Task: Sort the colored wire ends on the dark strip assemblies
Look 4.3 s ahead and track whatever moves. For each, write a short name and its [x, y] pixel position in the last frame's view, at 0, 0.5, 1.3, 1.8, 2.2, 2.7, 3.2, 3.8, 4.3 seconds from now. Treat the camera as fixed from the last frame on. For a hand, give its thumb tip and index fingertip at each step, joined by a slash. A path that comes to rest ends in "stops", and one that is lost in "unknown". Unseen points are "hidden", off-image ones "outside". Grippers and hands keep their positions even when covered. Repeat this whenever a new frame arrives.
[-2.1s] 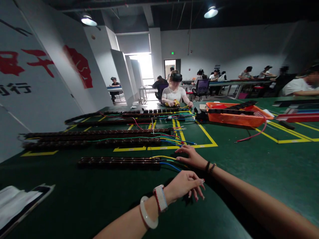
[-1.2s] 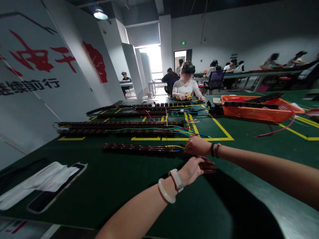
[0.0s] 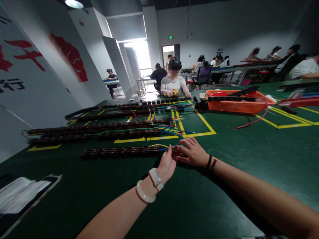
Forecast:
left hand: [172, 144]/[177, 146] [172, 144]/[176, 146] [174, 146]/[177, 148] [174, 145]/[177, 147] [173, 145]/[178, 147] [173, 146]/[177, 150] [173, 145]/[175, 149] [194, 161]/[192, 172] [207, 201]/[200, 204]
right hand: [178, 158]/[176, 149] [181, 155]/[177, 152] [180, 143]/[181, 143] [181, 153]/[184, 150] [181, 148]/[185, 150] [180, 147]/[183, 147] [180, 159]/[181, 156] [180, 151]/[184, 152] [179, 151]/[178, 145]

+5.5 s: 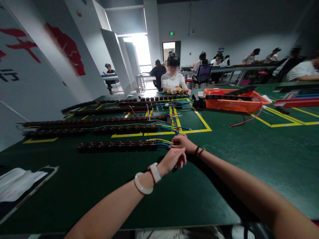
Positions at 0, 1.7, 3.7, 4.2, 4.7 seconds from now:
short dark strip assembly with colored wires: [119, 146] [127, 137] [131, 129] [131, 132] [131, 132]
long dark strip assembly with colored wires: [97, 121] [97, 121] [107, 107] [101, 118] [101, 125]
left hand: [185, 148]/[185, 163] [127, 139]/[108, 137] [127, 130]/[117, 131] [90, 122]/[107, 116] [89, 128]/[98, 125]
right hand: [169, 147]/[172, 146] [175, 126]/[176, 123] [157, 97]/[164, 95] [146, 114]/[156, 109] [155, 135]/[163, 129]

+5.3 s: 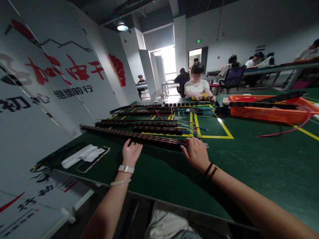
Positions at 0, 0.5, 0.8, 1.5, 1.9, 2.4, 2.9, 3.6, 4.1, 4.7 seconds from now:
left hand: [131, 138]/[132, 140] [139, 144]/[143, 141] [174, 158]/[181, 156] [193, 160]/[191, 154] [192, 157]/[188, 159] [199, 160]/[196, 165] [208, 154]/[214, 160] [197, 152]/[200, 150] [196, 150]/[199, 148] [197, 150]/[203, 151]
right hand: [182, 147]/[185, 143] [186, 147]/[188, 145] [187, 148]/[187, 149] [194, 156]/[195, 154] [194, 158]/[197, 155] [196, 158]/[197, 156] [195, 155]/[197, 155] [198, 154]/[197, 154] [198, 156]/[194, 151] [201, 152]/[203, 154]

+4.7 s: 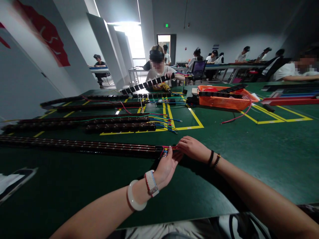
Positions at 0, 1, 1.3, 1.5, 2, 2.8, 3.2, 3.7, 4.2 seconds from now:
left hand: [173, 147]/[179, 148] [172, 144]/[179, 143] [173, 144]/[180, 145] [173, 143]/[180, 146] [173, 144]/[180, 146] [175, 146]/[183, 149] [190, 158]/[194, 169] [190, 158]/[194, 168] [180, 146]/[188, 154]
right hand: [177, 149]/[179, 149] [181, 146]/[186, 146] [181, 142]/[184, 145] [179, 139]/[181, 143] [179, 140]/[183, 144] [179, 147]/[186, 148] [178, 147]/[187, 150] [175, 146]/[175, 139] [172, 147]/[175, 146]

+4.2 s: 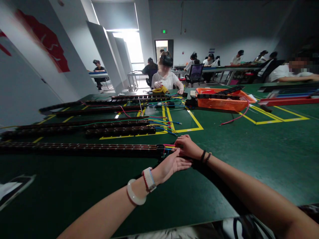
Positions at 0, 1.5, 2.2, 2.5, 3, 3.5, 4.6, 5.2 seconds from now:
long dark strip assembly with colored wires: [82, 149] [86, 149] [89, 148] [87, 147] [83, 148] [86, 147] [77, 149] [75, 149]
left hand: [180, 149]/[189, 157] [171, 146]/[182, 149] [173, 146]/[182, 149] [173, 146]/[182, 148] [172, 147]/[182, 152] [172, 146]/[183, 151] [188, 156]/[191, 165] [180, 148]/[189, 155]
right hand: [172, 150]/[175, 149] [178, 147]/[180, 149] [180, 143]/[181, 144] [182, 150]/[189, 152] [177, 143]/[182, 146] [181, 147]/[189, 150] [180, 151]/[189, 152] [176, 149]/[178, 151]

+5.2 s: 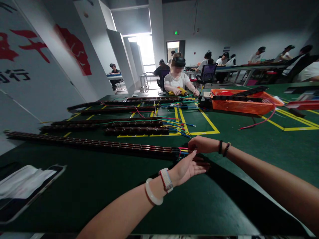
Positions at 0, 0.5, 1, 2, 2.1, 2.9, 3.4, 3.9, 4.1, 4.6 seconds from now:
left hand: [196, 152]/[205, 159] [189, 150]/[195, 152] [189, 149]/[197, 151] [189, 150]/[200, 154] [190, 150]/[201, 155] [191, 150]/[201, 154] [192, 152]/[202, 158] [192, 153]/[202, 158] [191, 152]/[201, 158] [198, 156]/[206, 165]
right hand: [191, 152]/[192, 153] [192, 156]/[191, 156] [192, 159]/[188, 153] [194, 148]/[198, 152] [194, 146]/[197, 151] [199, 156]/[207, 158] [193, 148]/[199, 152] [200, 149]/[207, 157] [201, 158]/[207, 164] [196, 155]/[205, 160]

